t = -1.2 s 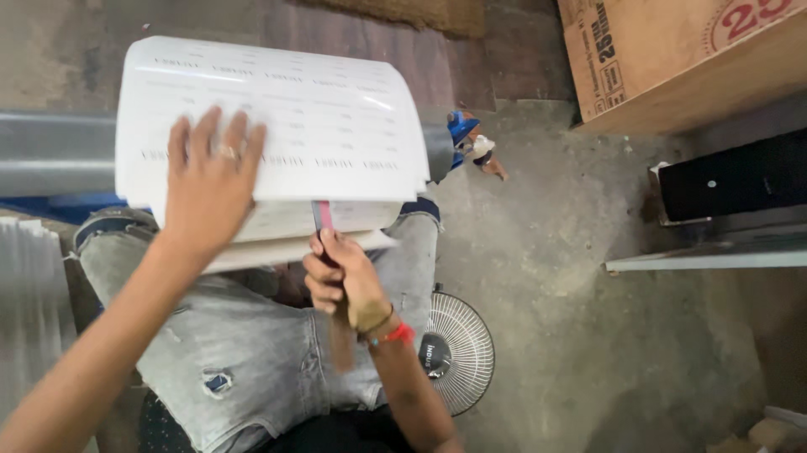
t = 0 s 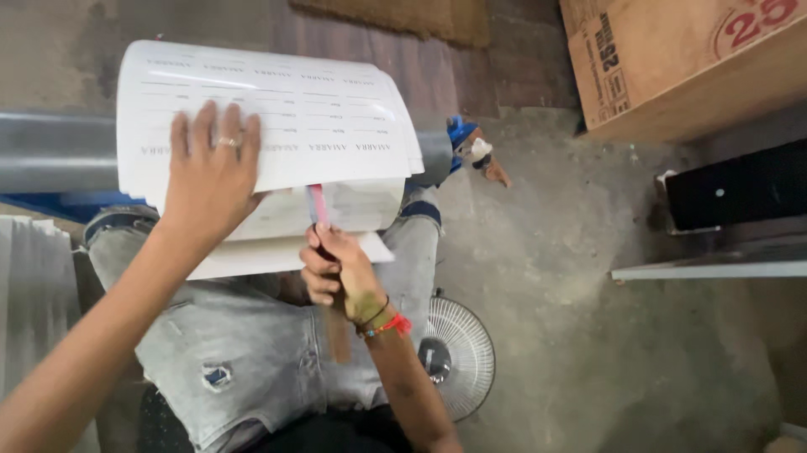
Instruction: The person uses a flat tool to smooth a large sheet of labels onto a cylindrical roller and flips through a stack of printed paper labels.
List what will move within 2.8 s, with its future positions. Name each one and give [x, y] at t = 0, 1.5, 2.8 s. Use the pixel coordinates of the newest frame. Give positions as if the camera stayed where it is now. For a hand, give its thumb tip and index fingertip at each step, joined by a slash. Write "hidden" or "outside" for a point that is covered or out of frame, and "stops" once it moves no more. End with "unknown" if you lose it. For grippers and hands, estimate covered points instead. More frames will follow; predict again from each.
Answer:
flat red blade tool with brown handle: [327, 262] [354, 249] [403, 222]
bunch of white printed label sheets: [267, 118] [268, 63] [289, 111]
left hand: [262, 193]/[244, 124] [253, 70]/[244, 63] [271, 159]/[267, 100]
right hand: [327, 228]/[320, 253] [356, 232]/[345, 252] [414, 199]/[399, 211]

